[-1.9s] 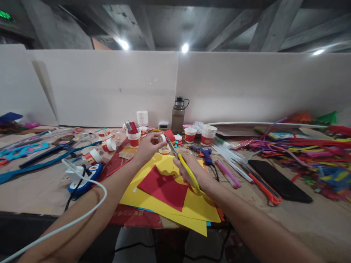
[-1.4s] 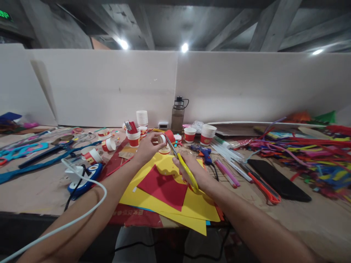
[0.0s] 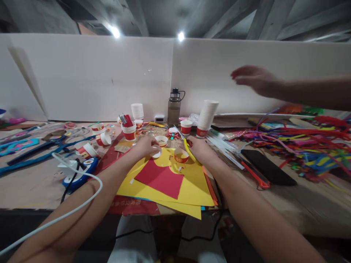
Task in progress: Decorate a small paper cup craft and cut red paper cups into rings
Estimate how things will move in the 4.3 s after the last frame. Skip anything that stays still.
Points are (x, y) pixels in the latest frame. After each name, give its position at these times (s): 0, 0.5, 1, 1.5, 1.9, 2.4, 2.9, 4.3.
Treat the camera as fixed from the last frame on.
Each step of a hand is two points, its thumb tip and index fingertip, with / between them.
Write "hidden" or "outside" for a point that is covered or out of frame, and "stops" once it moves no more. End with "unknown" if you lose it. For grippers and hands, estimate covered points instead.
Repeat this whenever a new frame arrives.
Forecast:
yellow-handled scissors: (185, 144) (184, 137) (187, 137) (189, 137) (187, 139) (177, 148) stops
red paper cup ring: (181, 156) (172, 143) (162, 131) (173, 143) (170, 147) (153, 130) stops
left hand: (159, 149)/(159, 148) (174, 142)/(175, 133) (161, 131)/(161, 125) (172, 145)/(174, 134) (174, 145)/(172, 139) (159, 129)/(154, 126) (160, 130)/(154, 130) (160, 135)/(159, 129)
right hand: (181, 146)/(185, 145) (181, 144)/(180, 140) (179, 142)/(180, 133) (180, 142)/(181, 136) (175, 143)/(177, 139) (170, 148)/(174, 150) (169, 149)/(175, 153) (170, 151)/(175, 154)

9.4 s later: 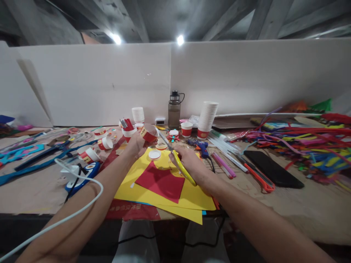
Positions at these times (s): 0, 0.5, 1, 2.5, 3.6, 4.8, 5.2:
yellow-handled scissors: (175, 154) (174, 153) (174, 154) (182, 149) (188, 154) stops
red paper cup ring: (149, 134) (151, 134) (151, 134) (145, 132) (147, 133) (153, 135) (164, 141)
left hand: (156, 132)/(153, 131) (157, 133)/(153, 130) (155, 133)/(153, 129) (152, 134)/(151, 133) (152, 138)/(152, 135) (156, 139)/(155, 137) (160, 144)/(158, 141)
right hand: (171, 155)/(170, 155) (170, 154)/(170, 153) (171, 155)/(169, 155) (177, 150)/(177, 151) (168, 160)/(164, 159) (210, 112)/(210, 112) (163, 147)/(167, 138)

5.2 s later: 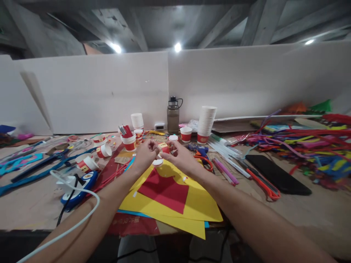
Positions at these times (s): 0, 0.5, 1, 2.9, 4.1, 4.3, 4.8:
yellow-handled scissors: (196, 161) (196, 161) (196, 161) (178, 153) (174, 156) stops
red paper cup ring: (163, 148) (163, 149) (160, 153) (150, 144) (148, 143) stops
left hand: (159, 151)/(157, 148) (158, 140)/(160, 141) (165, 149)/(163, 144) (150, 137)/(148, 136) (152, 139)/(149, 137) (153, 139)/(149, 138) (152, 138)/(148, 136)
right hand: (161, 155)/(166, 145) (169, 149)/(170, 150) (166, 152)/(164, 154) (177, 155)/(173, 150) (176, 160)/(171, 154) stops

